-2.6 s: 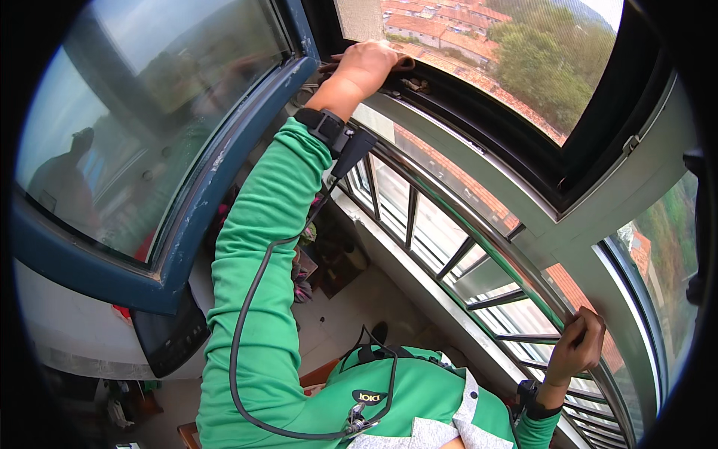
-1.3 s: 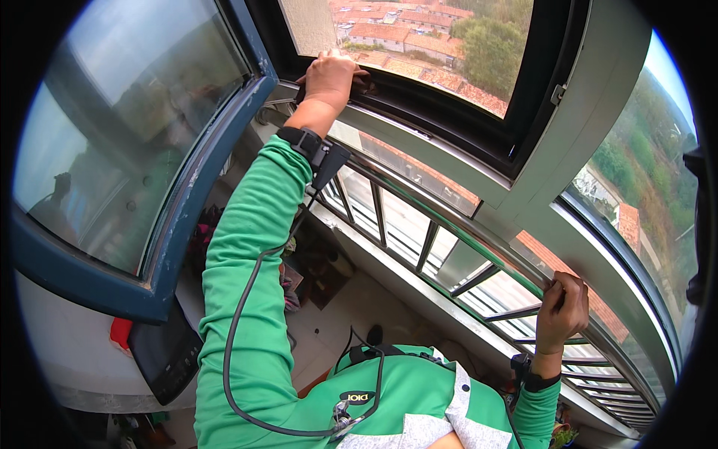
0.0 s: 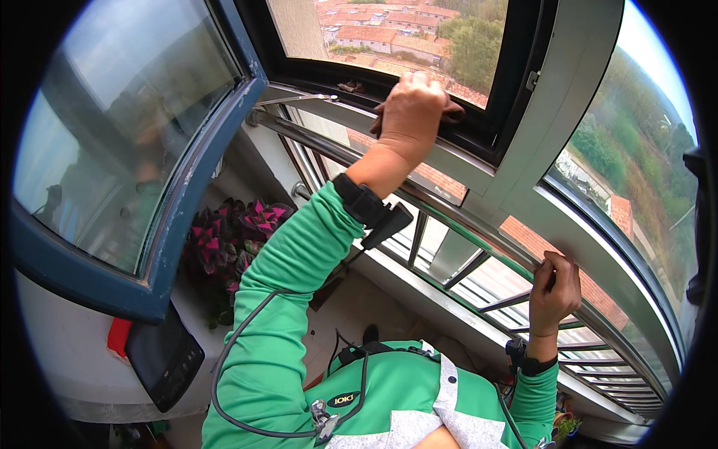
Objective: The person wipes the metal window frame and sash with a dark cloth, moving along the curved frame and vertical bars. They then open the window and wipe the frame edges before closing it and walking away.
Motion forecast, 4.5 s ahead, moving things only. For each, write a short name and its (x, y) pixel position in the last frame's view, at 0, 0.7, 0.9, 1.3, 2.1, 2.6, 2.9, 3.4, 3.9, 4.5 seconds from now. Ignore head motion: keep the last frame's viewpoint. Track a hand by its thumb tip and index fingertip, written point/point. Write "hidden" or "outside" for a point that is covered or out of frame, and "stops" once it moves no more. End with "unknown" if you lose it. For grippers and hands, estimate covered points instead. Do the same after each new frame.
dark brown cloth: (447, 110) (447, 100) (488, 123) (455, 51) outside (470, 146) (484, 95) (453, 116) (293, 58) (311, 61)
left hand: (445, 100)/(433, 99) (434, 98)/(438, 92) (484, 119)/(482, 115) (467, 37)/(464, 32) outside (474, 136)/(484, 133) (467, 90)/(487, 77) (439, 107)/(452, 102) (282, 52)/(278, 50) (309, 69)/(303, 57)

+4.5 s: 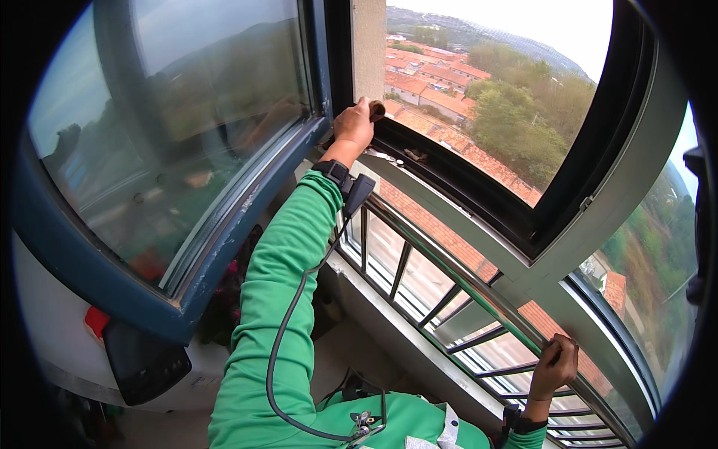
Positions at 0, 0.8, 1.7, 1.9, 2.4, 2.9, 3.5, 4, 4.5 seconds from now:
dark brown cloth: (374, 112) (377, 70) (358, 18) (359, 57) (362, 31) (352, 78) (366, 95) (355, 84) (368, 129)
left hand: (369, 120)/(367, 106) (364, 74)/(365, 63) (351, 16)/(347, 14) (349, 53)/(351, 55) (351, 36)/(352, 30) (347, 78)/(343, 76) (359, 100)/(357, 95) (349, 87)/(345, 90) (367, 122)/(360, 119)

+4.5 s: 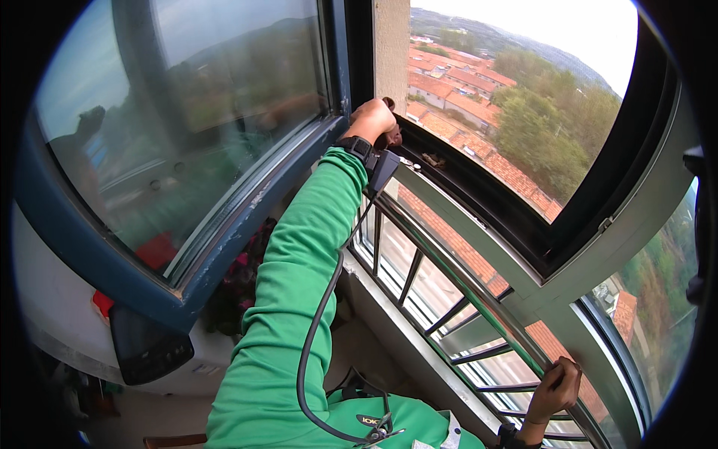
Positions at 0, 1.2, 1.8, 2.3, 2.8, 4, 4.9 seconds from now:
dark brown cloth: (388, 130) (386, 288) (448, 383) (485, 436) outside outside hidden
left hand: (388, 123)/(381, 119) (384, 269)/(388, 254) (449, 378)/(463, 362) (486, 435)/(495, 432) outside outside unknown
right hand: (562, 365)/(561, 361) (558, 362)/(559, 361) (467, 413)/(469, 406) outside outside outside outside

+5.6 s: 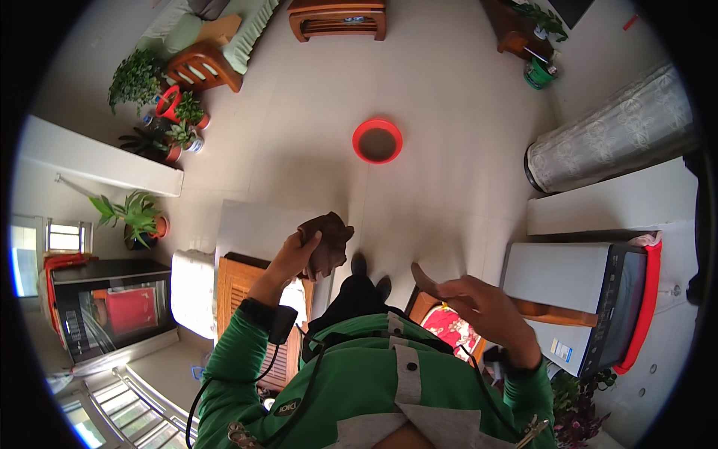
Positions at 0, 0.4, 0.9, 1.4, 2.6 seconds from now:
dark brown cloth: (326, 242) (354, 151) (352, 133) (360, 129) (367, 153)
left hand: (318, 229)/(320, 230) (352, 149)/(352, 148) (350, 116)/(350, 126) (357, 120)/(356, 130) (366, 150)/(363, 155)
right hand: (454, 299)/(448, 287) (533, 212)/(529, 201) (493, 179)/(489, 182) (469, 148)/(466, 153) (393, 163)/(397, 169)

